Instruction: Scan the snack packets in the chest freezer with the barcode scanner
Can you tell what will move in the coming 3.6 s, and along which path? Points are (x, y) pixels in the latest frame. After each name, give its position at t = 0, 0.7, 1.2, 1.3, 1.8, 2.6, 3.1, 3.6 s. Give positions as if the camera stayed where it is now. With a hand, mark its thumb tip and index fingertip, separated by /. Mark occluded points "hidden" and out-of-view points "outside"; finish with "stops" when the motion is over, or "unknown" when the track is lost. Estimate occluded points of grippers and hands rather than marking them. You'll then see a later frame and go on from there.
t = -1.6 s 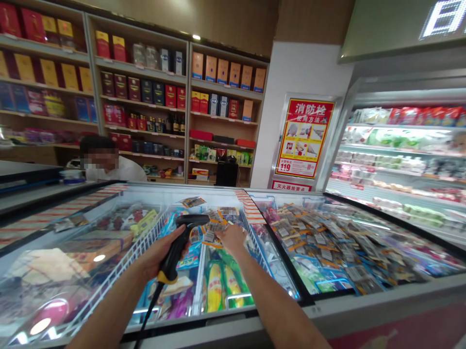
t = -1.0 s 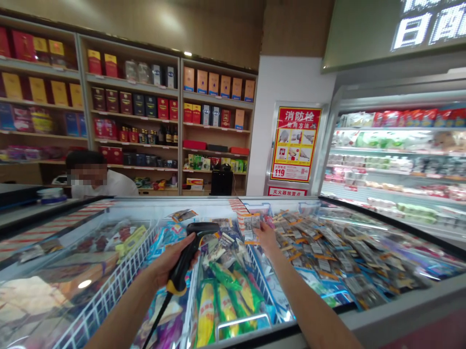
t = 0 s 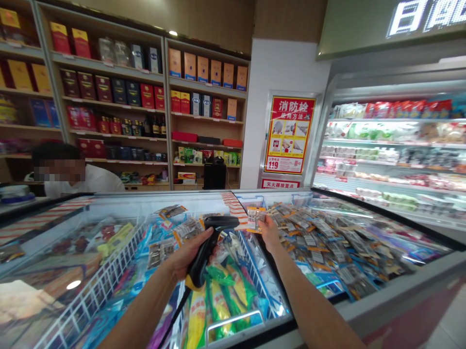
black and yellow barcode scanner: (207, 246) (199, 246) (146, 258) (129, 266) (110, 276) (186, 247) (199, 243) (202, 252)
orange-edged snack packet: (256, 219) (260, 216) (282, 220) hidden hidden hidden hidden hidden
orange-edged snack packet: (186, 231) (186, 231) (186, 231) (186, 231) (173, 239) (243, 227) (251, 214) (249, 215)
left hand: (213, 229)/(220, 241) (206, 229)/(210, 241) (159, 240)/(161, 254) (141, 245)/(144, 258) (120, 257)/(127, 266) (193, 228)/(198, 240) (205, 229)/(211, 240) (210, 237)/(214, 249)
right hand: (259, 221)/(256, 215) (264, 216)/(261, 211) (281, 219)/(280, 215) (271, 218)/(270, 214) (188, 235)/(182, 224) (247, 224)/(252, 222) (253, 221)/(258, 218) (254, 222)/(259, 219)

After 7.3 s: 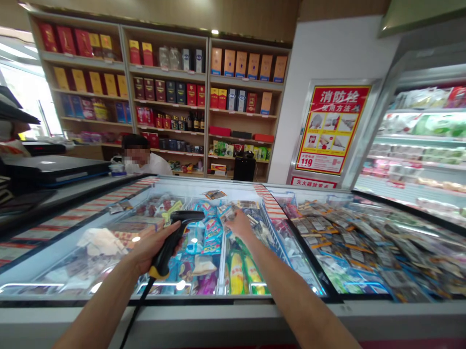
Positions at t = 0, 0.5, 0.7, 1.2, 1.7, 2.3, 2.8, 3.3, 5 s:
black and yellow barcode scanner: (173, 239) (226, 220) (250, 219) (259, 226) (256, 228) (256, 233) (258, 232) (244, 223) (225, 215)
blue-edged snack packet: (226, 212) (270, 209) (290, 207) (294, 210) (295, 208) (292, 209) (292, 209) (312, 203) hidden
clear brown snack packet: (236, 205) (236, 205) (236, 205) (236, 205) (236, 205) (236, 205) (236, 205) (236, 205) (263, 222)
left hand: (182, 224)/(184, 232) (231, 210)/(235, 220) (256, 208)/(260, 217) (266, 215)/(269, 226) (267, 219)/(266, 228) (269, 226)/(265, 235) (270, 225)/(268, 235) (255, 213)/(253, 223) (233, 204)/(234, 214)

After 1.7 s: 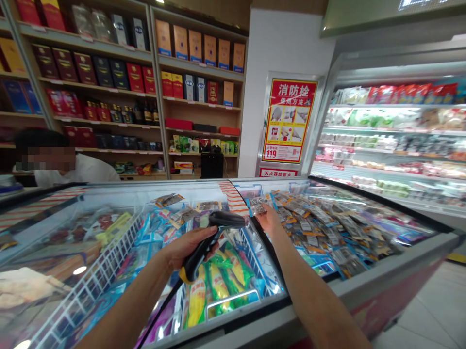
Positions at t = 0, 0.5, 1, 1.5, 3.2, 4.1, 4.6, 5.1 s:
black and yellow barcode scanner: (207, 242) (208, 248) (209, 248) (192, 239) (165, 234) (198, 227) (200, 230) (202, 226)
blue-edged snack packet: (258, 205) (253, 207) (253, 207) (274, 197) hidden hidden hidden hidden
clear brown snack packet: (183, 216) (183, 216) (183, 216) (183, 216) (218, 232) (250, 207) (254, 204) (240, 216)
left hand: (219, 229)/(220, 240) (222, 237)/(219, 248) (223, 235)/(223, 247) (206, 223)/(206, 235) (176, 217)/(179, 230) (207, 211)/(211, 223) (207, 215)/(211, 226) (211, 212)/(214, 224)
right hand: (260, 204)/(263, 202) (253, 205)/(255, 200) (253, 205)/(256, 201) (272, 198)/(274, 195) (225, 235)/(225, 229) (254, 214)/(252, 205) (255, 212)/(255, 207) (245, 220)/(242, 214)

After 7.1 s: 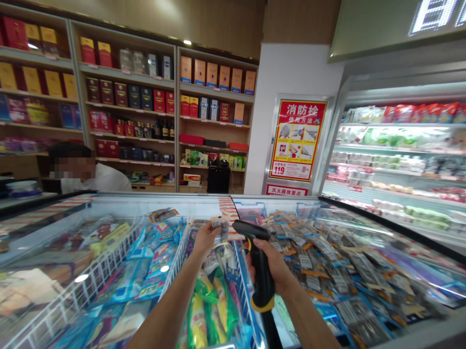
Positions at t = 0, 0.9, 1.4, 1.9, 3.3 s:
black and yellow barcode scanner: (259, 260) (290, 244) (321, 227) (288, 233) (236, 263)
right hand: (255, 238)/(247, 245) (283, 230)/(277, 235) (319, 215)/(312, 218) (285, 217)/(277, 221) (234, 240)/(227, 251)

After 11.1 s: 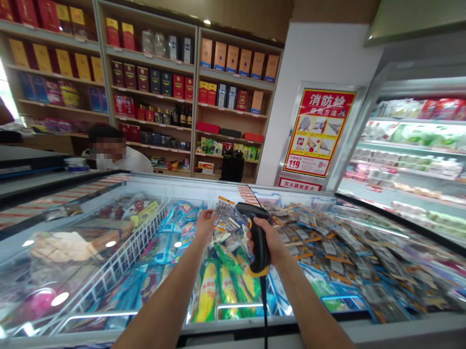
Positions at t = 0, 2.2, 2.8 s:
black and yellow barcode scanner: (258, 236) (351, 244) (262, 230)
orange-edged dark snack packet: (223, 208) (301, 227) hidden
left hand: (219, 214)/(214, 211) (296, 232)/(299, 222) (263, 232)/(264, 234)
right hand: (254, 219)/(248, 226) (343, 228)/(338, 234) (256, 219)/(253, 227)

